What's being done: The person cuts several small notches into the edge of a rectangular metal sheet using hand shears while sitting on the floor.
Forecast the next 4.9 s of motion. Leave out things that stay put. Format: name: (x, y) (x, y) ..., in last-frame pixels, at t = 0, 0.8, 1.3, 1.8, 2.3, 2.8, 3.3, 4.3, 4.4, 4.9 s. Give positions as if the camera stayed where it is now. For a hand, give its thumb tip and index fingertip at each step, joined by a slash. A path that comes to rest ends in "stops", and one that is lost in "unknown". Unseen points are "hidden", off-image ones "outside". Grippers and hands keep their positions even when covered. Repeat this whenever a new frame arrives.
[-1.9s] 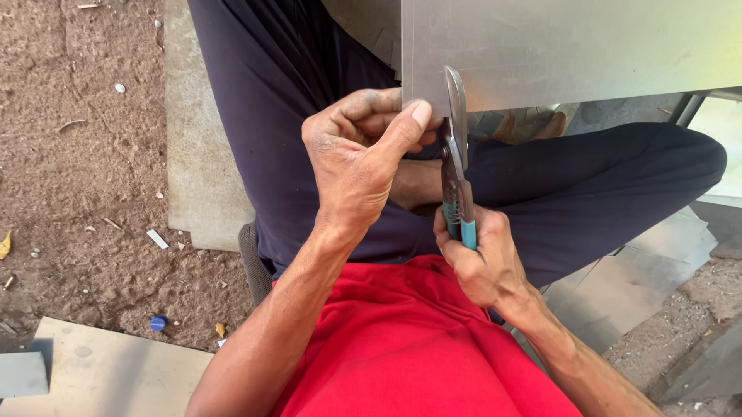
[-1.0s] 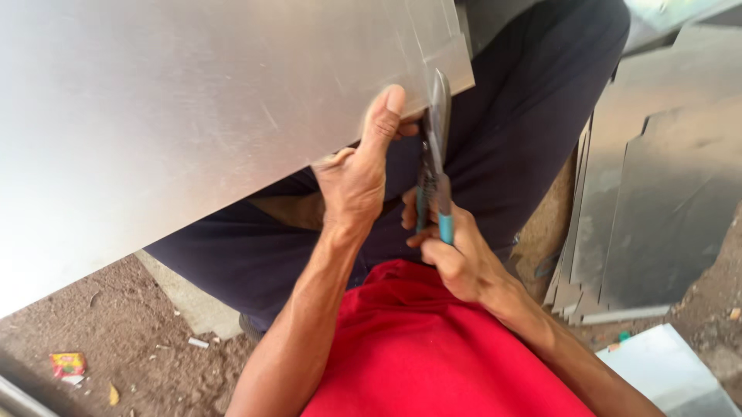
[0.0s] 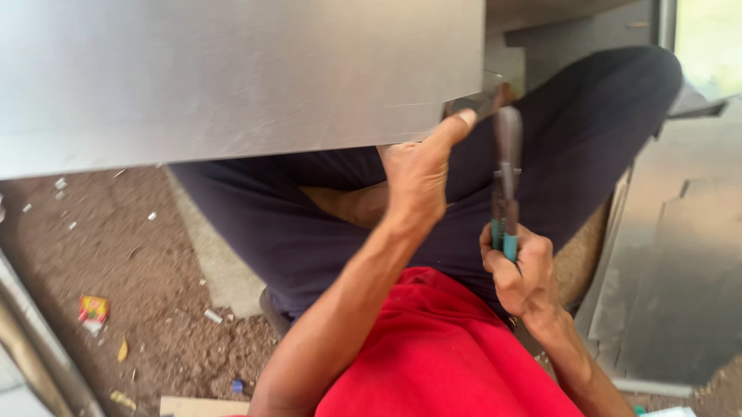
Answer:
metal hand shears with teal handles: (506, 191) (647, 336) (579, 253) (575, 197) (627, 265) (553, 232) (612, 275) (590, 120) (562, 103) (503, 165)
rectangular metal sheet: (238, 72) (713, 183) outside stops
left hand: (471, 115)/(440, 92) (738, 288)/(708, 269) (549, 68)/(540, 36) unknown
right hand: (494, 252)/(485, 250) (579, 342)/(580, 325) (547, 293)/(541, 280) (566, 258)/(557, 244) (581, 293)/(575, 283) (530, 278)/(517, 269) (564, 297)/(556, 285) (567, 203)/(551, 195) (544, 187)/(530, 181) (523, 234)/(500, 221)

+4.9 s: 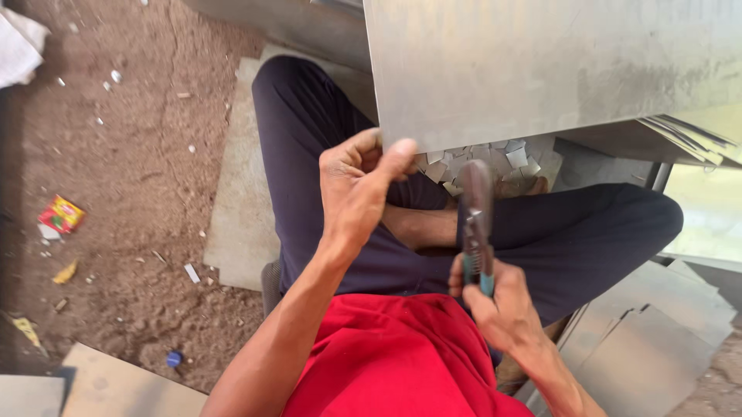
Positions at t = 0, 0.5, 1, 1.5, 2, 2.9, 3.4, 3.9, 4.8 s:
metal hand shears with teal handles: (477, 232) (432, 204) (429, 199) (474, 228) (488, 213) (529, 219) (453, 213) (438, 190) (504, 222)
rectangular metal sheet: (551, 64) (490, 70) (470, 77) (499, 90) (381, 94) (367, 77) (502, 80) (484, 81) (388, 83)
left hand: (408, 144)/(408, 137) (379, 141)/(385, 136) (370, 137)/(375, 134) (429, 82)/(430, 110) (486, 144)/(483, 139) (476, 141)/(447, 111) (386, 128)/(387, 120) (388, 128)/(389, 123) (500, 133)/(503, 133)
right hand: (472, 292)/(457, 276) (430, 276)/(414, 228) (429, 260)/(419, 244) (486, 286)/(469, 265) (468, 271)/(457, 230) (509, 277)/(502, 267) (457, 282)/(436, 252) (436, 254)/(423, 228) (487, 283)/(471, 244)

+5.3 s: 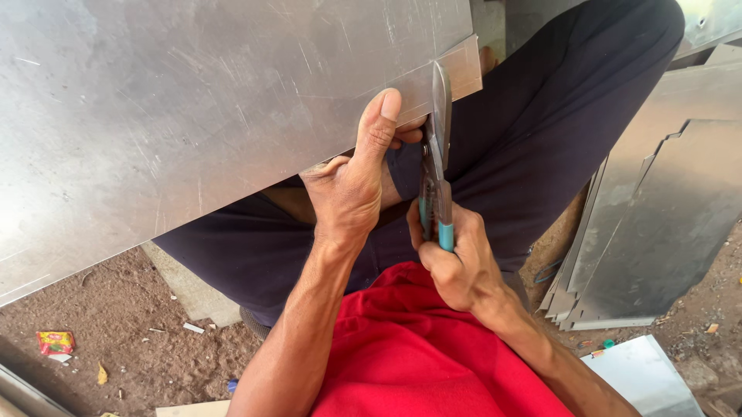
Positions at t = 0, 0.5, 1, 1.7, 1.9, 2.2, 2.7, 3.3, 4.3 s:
metal hand shears with teal handles: (436, 164) (485, 176) (414, 186) (307, 200) (313, 195) (338, 200) (406, 180) (403, 168) (353, 201)
rectangular metal sheet: (220, 104) (142, 140) (151, 136) (63, 178) (58, 187) (145, 146) (156, 116) (175, 124) (191, 87)
left hand: (392, 109)/(394, 94) (423, 91)/(400, 85) (126, 214)/(129, 195) (167, 212)/(171, 194) (155, 206)/(165, 203) (75, 125)/(142, 165) (346, 112)/(349, 100) (345, 114)/(345, 104) (212, 180)/(219, 165)
right hand: (427, 245)/(417, 228) (468, 239)/(462, 234) (429, 252)/(416, 245) (339, 278)/(323, 246) (343, 267)/(339, 260) (373, 265)/(369, 257) (399, 264)/(376, 216) (395, 241)/(393, 238) (380, 279)/(353, 240)

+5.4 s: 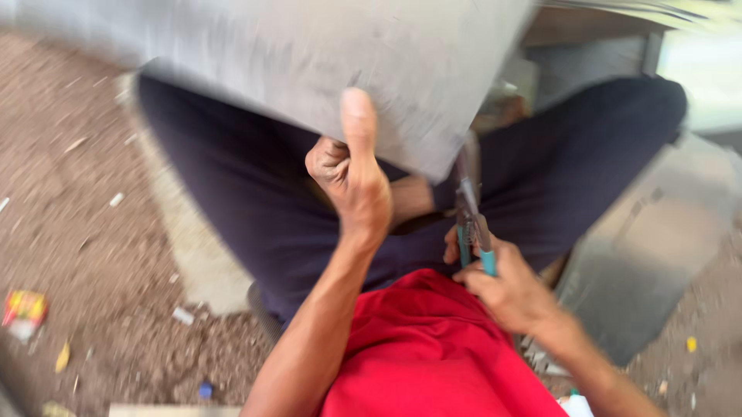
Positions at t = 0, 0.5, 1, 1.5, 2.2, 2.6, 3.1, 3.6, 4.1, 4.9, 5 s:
metal hand shears with teal handles: (470, 211) (493, 190) (500, 194) (446, 181) (298, 219) (398, 167) (403, 196) (370, 155) (379, 159) (455, 175) (454, 173)
rectangular metal sheet: (325, 58) (321, 79) (314, 52) (276, 38) (48, 189) stops
rectangular metal sheet: hidden hidden hidden outside outside outside outside outside outside (303, 43) (306, 40)
left hand: (367, 102)/(361, 159) (489, 119)/(486, 110) (470, 110)/(452, 98) (145, 144)/(141, 132) (82, 137)/(35, 94) outside (292, 99)/(297, 89) (282, 90)/(288, 86) outside/(264, 34) (439, 113)/(436, 102) (442, 113)/(439, 101)
right hand: (470, 277)/(450, 246) (474, 257)/(460, 216) (514, 241)/(515, 233) (455, 255)/(434, 241) (346, 271)/(342, 272) (409, 232)/(401, 227) (410, 268)/(379, 227) (372, 235)/(357, 198) (389, 228)/(388, 223) (439, 244)/(428, 213) (436, 237)/(429, 225)

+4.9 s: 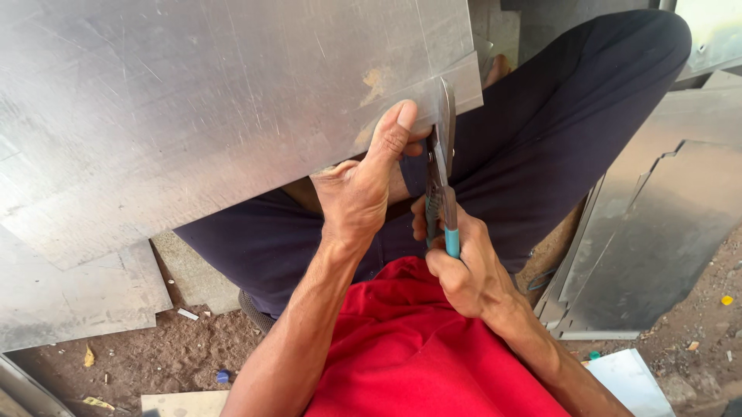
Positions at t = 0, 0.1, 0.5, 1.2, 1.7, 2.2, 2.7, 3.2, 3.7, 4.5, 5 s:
metal hand shears with teal handles: (442, 174) (442, 170) (449, 187) (367, 203) (343, 191) (339, 181) (441, 196) (450, 169) (454, 177) (486, 168) (429, 179)
rectangular metal sheet: (220, 104) (222, 101) (179, 117) (198, 121) (199, 96) (194, 98) (157, 90) (271, 81) (244, 81) (175, 87) (96, 127)
left hand: (406, 121)/(403, 103) (408, 120)/(406, 103) (410, 95)/(388, 82) (213, 168)/(216, 150) (209, 161)/(219, 150) (198, 154)/(211, 158) (302, 107)/(315, 97) (426, 106)/(425, 93) (415, 93)/(407, 113) outside (149, 167)/(162, 171)
right hand: (436, 253)/(420, 218) (433, 244)/(424, 229) (456, 243)/(451, 234) (395, 281)/(374, 254) (366, 278)/(341, 227) (358, 251)/(356, 249) (435, 278)/(409, 230) (433, 254)/(419, 203) (460, 236)/(458, 223) (482, 241)/(475, 231) (446, 248)/(439, 246)

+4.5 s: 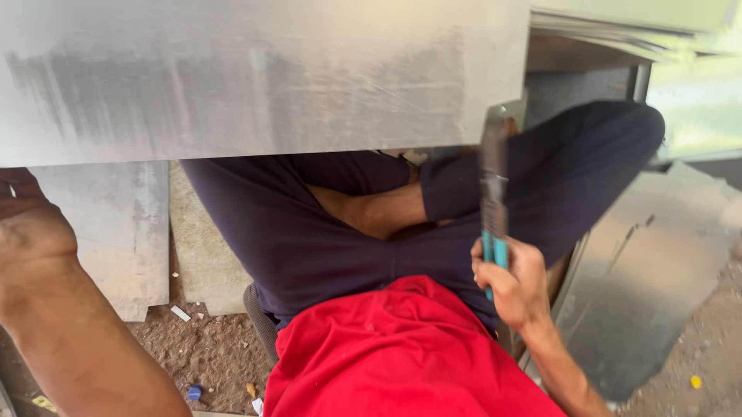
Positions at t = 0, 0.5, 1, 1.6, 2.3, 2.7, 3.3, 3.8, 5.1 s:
metal hand shears with teal handles: (494, 197) (442, 201) (390, 188) (384, 181) (458, 192) (458, 189) (478, 187) (407, 203) (441, 202)
rectangular metal sheet: (255, 75) (310, 52) (371, 46) (356, 58) (299, 95) (305, 103) (269, 102) (411, 52) (325, 70)
left hand: (24, 131)/(40, 121) (208, 141)/(218, 147) (294, 149)/(302, 138) (250, 102)/(269, 127) (435, 128)/(434, 118) (438, 132)/(437, 123) (424, 140)/(387, 118) (295, 161)/(285, 140) (319, 106)/(347, 135)
right hand: (486, 262)/(479, 254) (451, 265)/(444, 264) (408, 268)/(380, 223) (404, 244)/(400, 245) (446, 263)/(426, 220) (446, 249)/(438, 243) (479, 250)/(476, 243) (428, 278)/(401, 250) (452, 273)/(429, 230)

